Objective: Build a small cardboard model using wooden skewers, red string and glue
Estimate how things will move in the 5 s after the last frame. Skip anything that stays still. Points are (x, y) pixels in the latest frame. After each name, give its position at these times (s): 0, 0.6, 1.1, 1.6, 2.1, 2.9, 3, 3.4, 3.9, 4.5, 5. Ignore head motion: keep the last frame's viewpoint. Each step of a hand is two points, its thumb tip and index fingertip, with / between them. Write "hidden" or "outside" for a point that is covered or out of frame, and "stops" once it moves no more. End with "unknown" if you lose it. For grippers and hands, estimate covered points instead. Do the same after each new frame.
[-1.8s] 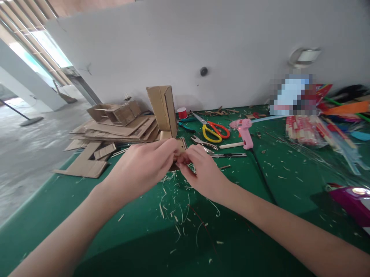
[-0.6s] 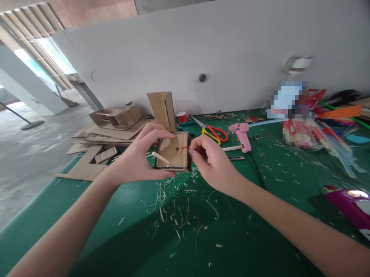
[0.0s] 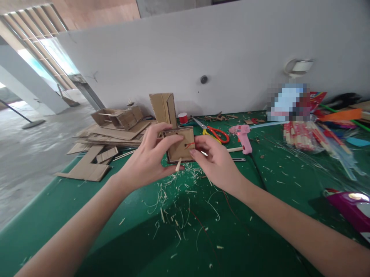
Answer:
small open cardboard box: (180, 145) (181, 152) (181, 156) (188, 168) (189, 170) (190, 173) (188, 170) (188, 171) (180, 153) (178, 160) (172, 163)
wooden skewer: (179, 165) (174, 166) (173, 168) (192, 179) (200, 183) (200, 183) (200, 180) (203, 171) (196, 167) (190, 162) (183, 166)
red string: (227, 200) (228, 205) (228, 206) (227, 201) (226, 199) (228, 204) (226, 202) (222, 194) (195, 220) (195, 203) (205, 189)
left hand: (178, 163)/(183, 139) (182, 156)/(183, 156) (180, 155)/(182, 153) (181, 160)/(178, 159) (182, 170)/(178, 172) (182, 162)/(181, 163) (181, 162)/(180, 164) (181, 160)/(177, 165) (172, 148)/(176, 152) (169, 164)/(171, 166) (162, 165)/(165, 165)
right hand: (191, 150)/(190, 143) (186, 154)/(184, 149) (187, 156)/(184, 152) (193, 151)/(191, 155) (192, 152)/(191, 151) (194, 154)/(189, 156) (192, 156)/(188, 158) (191, 156)/(188, 160) (198, 154)/(187, 159) (184, 205)/(177, 178) (227, 228)/(226, 215)

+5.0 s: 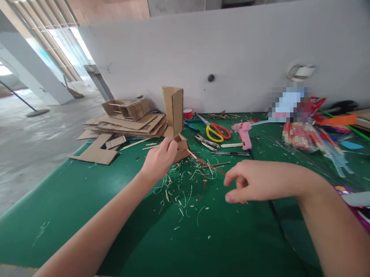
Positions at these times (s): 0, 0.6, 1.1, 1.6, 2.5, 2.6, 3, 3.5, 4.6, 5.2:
small open cardboard box: (180, 148) (181, 152) (179, 151) (180, 150) (181, 151) (182, 150) (183, 149) (184, 149) (186, 149) (189, 149)
wooden skewer: (190, 152) (192, 158) (194, 161) (206, 178) (202, 144) (205, 152) hidden hidden hidden hidden
red string: (209, 169) (207, 193) (207, 193) (207, 193) (207, 193) (207, 193) (202, 190) (204, 191) (207, 189) (208, 189)
left hand: (171, 149)/(173, 150) (174, 154)/(177, 156) (176, 156)/(178, 158) (178, 156)/(180, 157) (180, 155)/(180, 158) (181, 154)/(183, 153) (184, 155)/(186, 150) (183, 158)/(186, 155) (185, 160)/(191, 152) (191, 157)/(191, 156)
right hand: (228, 198)/(226, 192) (223, 149)/(232, 161) (201, 169)/(207, 177) (229, 196)/(243, 210) (225, 155)/(225, 158) (215, 148)/(216, 148) (191, 161)/(191, 154) (194, 161)/(192, 154) (193, 158)/(190, 162) (194, 160)/(190, 159)

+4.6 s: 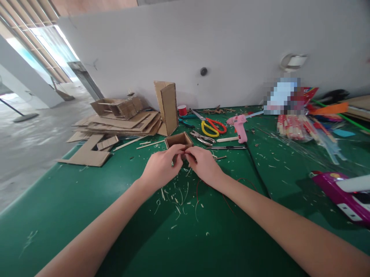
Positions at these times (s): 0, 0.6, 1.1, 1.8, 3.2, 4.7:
red string: (199, 184) (201, 184) (201, 183) (202, 176) (201, 179) (196, 179)
left hand: (179, 157)/(184, 148) (184, 153)/(185, 152) (182, 149)/(182, 153) (182, 150)/(182, 153) (182, 148)/(185, 150) (185, 152)/(184, 153)
right hand: (187, 154)/(184, 158) (188, 156)/(184, 156) (189, 157)/(187, 158) (188, 149)/(185, 152) (187, 152)/(185, 150) (187, 149)/(186, 153)

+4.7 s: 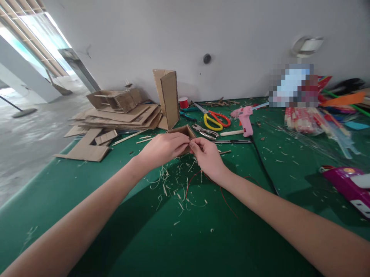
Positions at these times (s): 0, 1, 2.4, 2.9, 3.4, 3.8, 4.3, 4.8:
red string: (202, 175) (205, 175) (206, 173) (222, 184) (224, 184) (206, 175) stops
left hand: (188, 145)/(187, 147) (179, 146)/(181, 149) (172, 140)/(175, 142) (179, 144)/(182, 144) (181, 143)/(184, 140) (179, 144)/(186, 138) (182, 146)/(189, 138) (182, 145)/(189, 141)

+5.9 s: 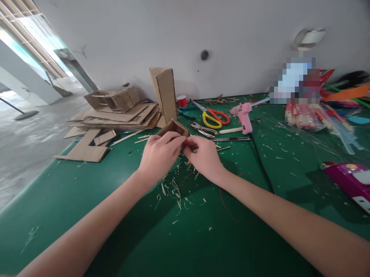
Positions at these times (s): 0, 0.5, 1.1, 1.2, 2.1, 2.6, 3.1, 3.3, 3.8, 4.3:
small open cardboard box: (173, 133) (173, 134) (172, 135) (172, 135) (173, 134) (184, 146) (188, 147) (190, 147) (188, 141) (185, 141)
red string: (202, 174) (203, 175) (202, 176) (202, 176) (202, 176) (211, 173) (209, 170) (209, 170) (209, 172) (208, 173)
left hand: (180, 143)/(186, 140) (176, 145)/(178, 145) (175, 145)/(183, 141) (177, 147)/(181, 144) (175, 145)/(179, 146) (182, 140)/(186, 140) (187, 137)/(189, 137) (188, 137)/(190, 137) (191, 141)/(192, 141) (191, 141)/(192, 143)
right hand: (186, 148)/(181, 148) (184, 149)/(182, 146) (183, 148)/(185, 144) (183, 149)/(185, 145) (185, 146)/(186, 145) (191, 136)/(192, 135) (193, 134)/(194, 133) (193, 133)/(197, 132) (194, 138)/(202, 138) (193, 139)/(198, 142)

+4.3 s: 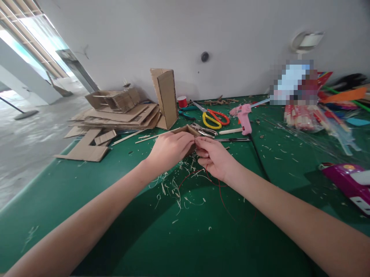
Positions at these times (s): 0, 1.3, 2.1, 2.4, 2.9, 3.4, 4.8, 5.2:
left hand: (191, 141)/(192, 143) (184, 144)/(190, 144) stops
right hand: (193, 139)/(198, 142) (195, 144)/(192, 148) stops

